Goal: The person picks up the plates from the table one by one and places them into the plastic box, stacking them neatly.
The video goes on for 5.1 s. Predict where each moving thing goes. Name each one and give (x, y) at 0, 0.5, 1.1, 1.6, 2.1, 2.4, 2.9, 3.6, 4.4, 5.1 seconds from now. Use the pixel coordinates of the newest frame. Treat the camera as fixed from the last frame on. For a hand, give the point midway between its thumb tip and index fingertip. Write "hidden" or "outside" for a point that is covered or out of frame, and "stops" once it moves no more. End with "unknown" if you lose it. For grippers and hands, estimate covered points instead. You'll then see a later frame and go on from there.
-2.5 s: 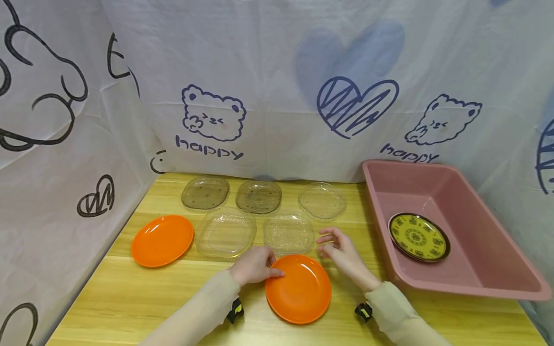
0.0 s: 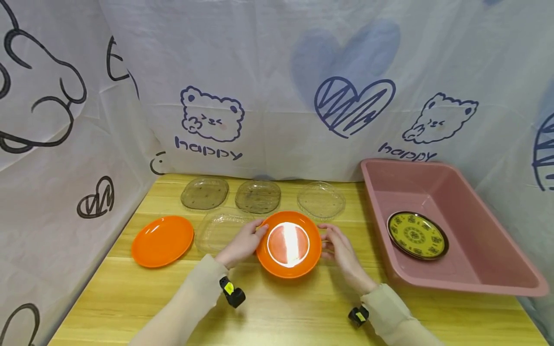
orange round plate: (288, 244) (295, 229) (299, 224) (304, 228) (305, 228) (306, 228) (309, 229) (316, 228) (336, 222) (378, 201)
left hand: (270, 222) (271, 216) (275, 216) (280, 219) (281, 219) (281, 220) (284, 222) (281, 214) (287, 216) (321, 219)
right hand: (319, 225) (321, 219) (318, 218) (322, 218) (323, 219) (322, 220) (324, 220) (330, 221) (348, 217) (386, 197)

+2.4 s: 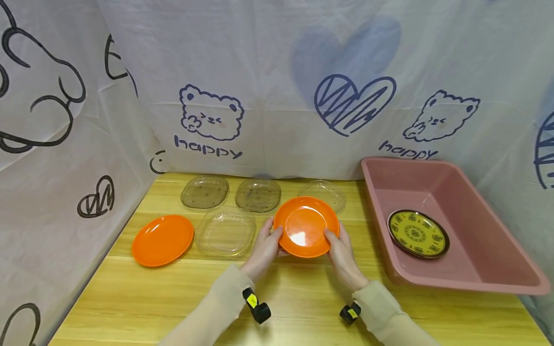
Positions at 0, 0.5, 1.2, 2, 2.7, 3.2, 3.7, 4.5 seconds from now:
orange round plate: (306, 227) (309, 228) (316, 227) (336, 221) (379, 200) (407, 196) (433, 193) (435, 201)
left hand: (281, 219) (284, 221) (281, 213) (287, 215) (321, 218) (366, 230) (401, 267) (400, 269)
right hand: (322, 218) (324, 219) (330, 220) (348, 216) (387, 196) unknown

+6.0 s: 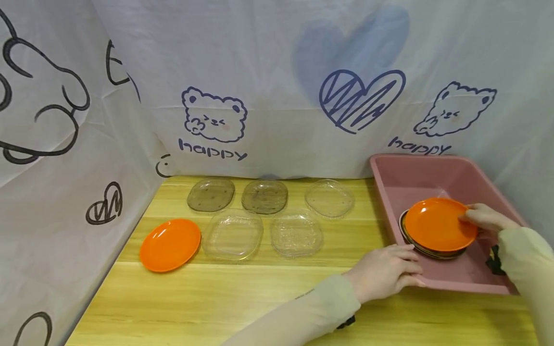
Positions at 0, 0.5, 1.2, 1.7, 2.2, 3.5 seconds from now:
left hand: (414, 273) (414, 273) (414, 273) (415, 273) (409, 268) (216, 206)

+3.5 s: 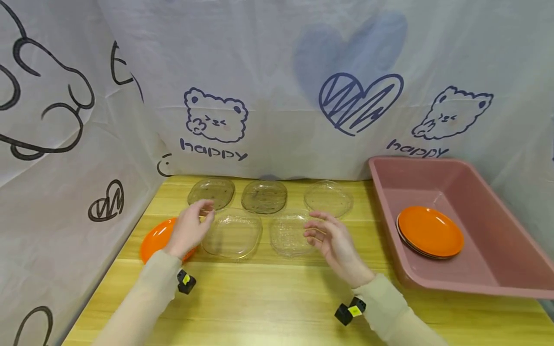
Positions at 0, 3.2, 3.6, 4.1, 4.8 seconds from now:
orange round plate: (164, 240) (168, 238) (171, 229) (194, 213) (251, 210)
left hand: (216, 205) (150, 226) (152, 218) (177, 204) (232, 197)
right hand: (309, 215) (255, 238) (263, 234) (283, 225) (309, 217)

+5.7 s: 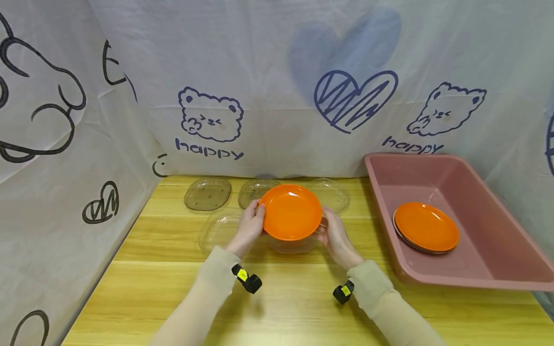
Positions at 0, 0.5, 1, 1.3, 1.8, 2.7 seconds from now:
orange round plate: (291, 212) (302, 215) (306, 218) (306, 218) (307, 218) (311, 215)
left hand: (266, 202) (277, 207) (282, 211) (282, 211) (277, 209) (271, 210)
right hand: (313, 207) (316, 209) (320, 210) (321, 210) (322, 211) (325, 210)

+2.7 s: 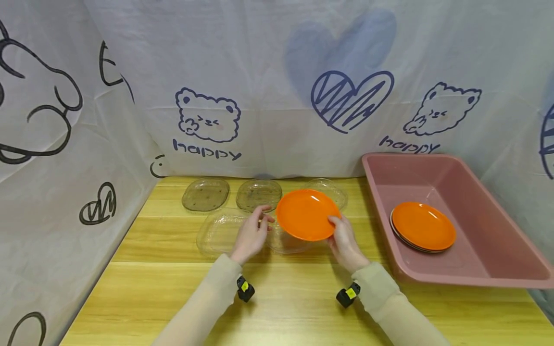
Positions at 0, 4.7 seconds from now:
left hand: (269, 210) (402, 264)

